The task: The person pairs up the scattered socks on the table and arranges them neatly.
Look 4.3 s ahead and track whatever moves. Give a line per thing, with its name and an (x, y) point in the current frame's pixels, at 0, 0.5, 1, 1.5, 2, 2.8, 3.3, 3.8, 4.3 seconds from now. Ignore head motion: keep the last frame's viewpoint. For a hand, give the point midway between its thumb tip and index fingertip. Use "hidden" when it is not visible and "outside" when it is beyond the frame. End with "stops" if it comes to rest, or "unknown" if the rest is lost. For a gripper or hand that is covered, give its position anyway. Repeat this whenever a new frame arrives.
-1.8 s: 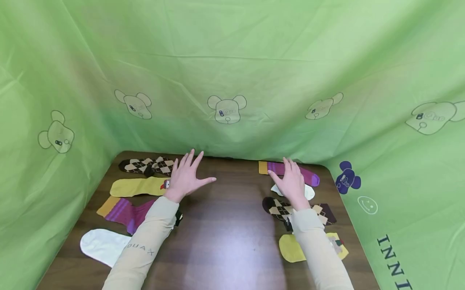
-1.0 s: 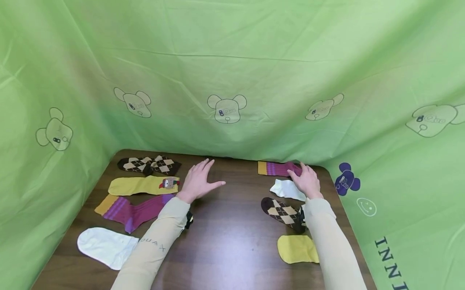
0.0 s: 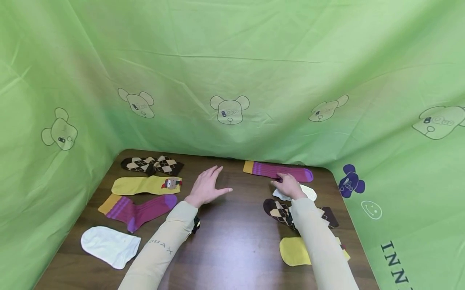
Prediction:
purple sock with orange cuff: (278, 172) (257, 174) (251, 176) (254, 177) (253, 176) (240, 184) stops
left hand: (231, 178) (234, 181) (235, 184) (239, 183) (236, 184) (217, 180) (213, 180) (217, 188) (220, 188)
right hand: (280, 178) (260, 183) (260, 178) (280, 176) (277, 176) (265, 181) (265, 181) (263, 183) (263, 186)

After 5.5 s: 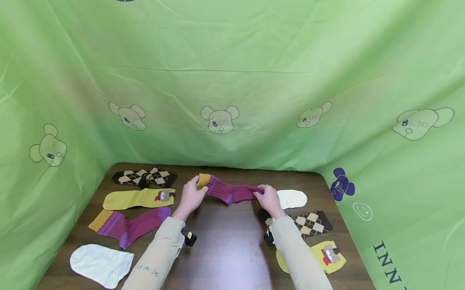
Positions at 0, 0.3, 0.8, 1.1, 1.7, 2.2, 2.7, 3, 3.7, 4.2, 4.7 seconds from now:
purple sock with orange cuff: (230, 193) (227, 191) (224, 192) (223, 192) (220, 190) stops
left hand: (209, 183) (203, 182) (194, 181) (189, 182) (184, 180) (185, 182) (186, 181) (187, 182) (192, 183) (189, 184) (188, 179)
right hand: (260, 192) (262, 192) (266, 193) (266, 192) (264, 187) (263, 187) (262, 185) (256, 188) (252, 191) (253, 188) (256, 183)

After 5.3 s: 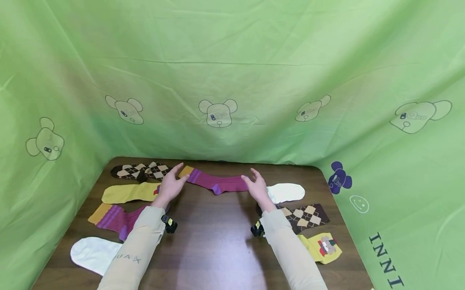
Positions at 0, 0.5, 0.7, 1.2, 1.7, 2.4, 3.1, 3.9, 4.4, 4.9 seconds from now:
purple sock with orange cuff: (126, 222) (126, 222) (126, 222) (126, 222) (126, 222) (126, 222) (126, 222) (135, 223) (145, 226) (157, 230)
left hand: (188, 168) (188, 168) (186, 169) (179, 175) (166, 179) (136, 174) (113, 203) (115, 215) (133, 215) (141, 215)
right hand: (252, 172) (247, 170) (245, 171) (233, 172) (222, 178) (204, 176) (175, 202) (168, 214) (169, 220) (184, 218)

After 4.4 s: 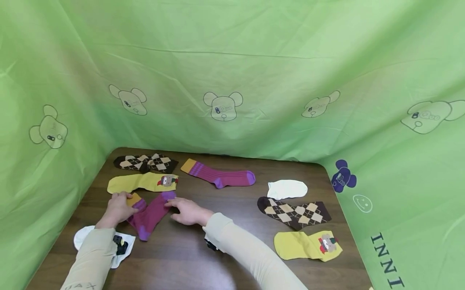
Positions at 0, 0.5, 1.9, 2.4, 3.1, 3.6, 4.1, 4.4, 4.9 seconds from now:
purple sock with orange cuff: (147, 218) (159, 223) (163, 222) (163, 222) (166, 222) (167, 222) (169, 220) (175, 219) (182, 215)
left hand: (136, 205) (143, 205) (143, 208) (143, 209) (145, 210) (145, 211) (150, 206) (150, 203) (151, 200)
right hand: (171, 212) (185, 210) (197, 207) (197, 208) (196, 209) (199, 207) (197, 204) (202, 198) (215, 192)

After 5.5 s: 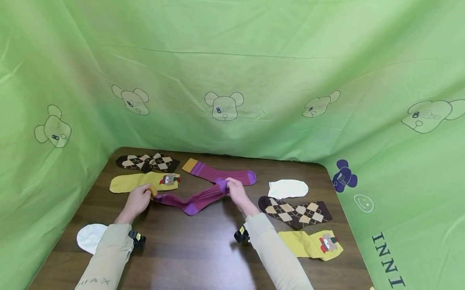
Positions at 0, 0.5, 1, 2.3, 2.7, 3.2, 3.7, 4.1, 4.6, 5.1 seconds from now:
purple sock with orange cuff: (191, 204) (196, 192) (201, 182) (220, 169) (222, 170) (221, 173) stops
left hand: (154, 193) (154, 186) (160, 175) (181, 157) (186, 157) (186, 161) (189, 164) (192, 168) (193, 173) (203, 181)
right hand: (229, 187) (238, 181) (245, 177) (264, 164) (264, 165) (261, 168) (261, 172) (260, 174) (256, 176) (254, 178)

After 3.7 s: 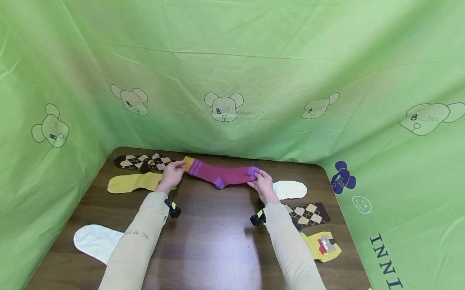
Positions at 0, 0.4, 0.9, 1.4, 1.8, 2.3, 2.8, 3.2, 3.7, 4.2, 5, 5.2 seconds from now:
white ankle sock: (288, 189) (288, 189) (288, 189) (288, 189) (288, 189) (288, 189) (288, 189) (288, 189) (288, 189) (285, 190) (275, 188) (275, 187)
left hand: (188, 165) (191, 169) (192, 173) (202, 182) (203, 179) (204, 174) (211, 171) (220, 172) (240, 177) (251, 183) (267, 203) (266, 205)
right hand: (260, 173) (259, 175) (255, 177) (253, 179) (254, 176) (258, 173) (270, 170) (287, 170) (304, 174) (310, 183) (297, 185) (297, 185)

